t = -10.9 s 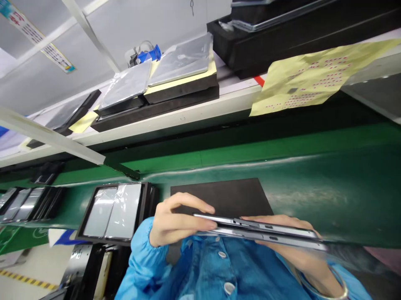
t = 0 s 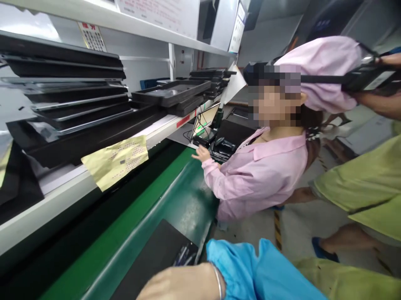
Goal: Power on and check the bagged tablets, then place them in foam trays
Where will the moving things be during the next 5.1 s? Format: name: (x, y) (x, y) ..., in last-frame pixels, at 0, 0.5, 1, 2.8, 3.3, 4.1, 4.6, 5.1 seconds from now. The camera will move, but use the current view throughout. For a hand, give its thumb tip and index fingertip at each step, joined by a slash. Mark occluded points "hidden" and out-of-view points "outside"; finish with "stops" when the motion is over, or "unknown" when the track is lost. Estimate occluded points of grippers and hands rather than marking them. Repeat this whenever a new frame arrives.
right hand: outside outside (169, 276)/(167, 268) unknown

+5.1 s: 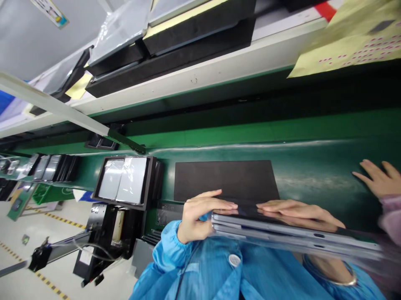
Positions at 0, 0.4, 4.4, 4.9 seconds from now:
bagged tablet with white panel on screen: (288, 225) (294, 213) (269, 187) (277, 166)
bagged tablet with blue screen: (288, 241) (294, 228) (226, 169) (263, 107)
left hand: (228, 227)/(235, 212) (229, 222)/(220, 184) (180, 175)/(215, 164) (199, 170)/(198, 165)
right hand: (304, 212)/(283, 214) (330, 209)/(306, 210) (280, 195)/(283, 176) unknown

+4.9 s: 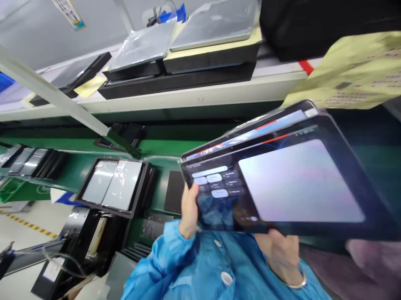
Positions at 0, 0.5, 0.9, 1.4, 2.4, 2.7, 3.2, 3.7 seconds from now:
bagged tablet with white panel on screen: (269, 183) (213, 208) (219, 212) (218, 207) (210, 190) (188, 190) stops
bagged tablet with blue screen: (260, 129) (259, 207) (275, 220) (275, 214) (232, 194) stops
left hand: (198, 179)/(196, 174) (201, 148)/(205, 128) (229, 129)/(238, 128) (231, 151)/(249, 141) (193, 180)/(200, 184) (174, 178)/(179, 183) (197, 175)/(192, 166) (203, 172)/(200, 166)

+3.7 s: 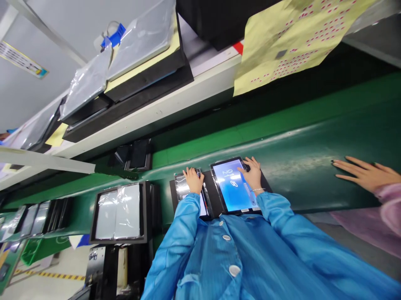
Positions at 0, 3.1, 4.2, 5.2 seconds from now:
black foam tray: (132, 157) (141, 152) (170, 163) (203, 180)
bagged tablet with dark screen: (123, 155) (131, 151) (157, 155) (184, 171)
bagged tablet with dark screen: (140, 153) (150, 143) (182, 150) (218, 167)
left hand: (200, 173)/(195, 168) (161, 145)/(163, 146) unknown
right hand: (237, 165)/(241, 162) (276, 190)/(270, 188) (198, 161)/(198, 161) (241, 188)/(249, 175)

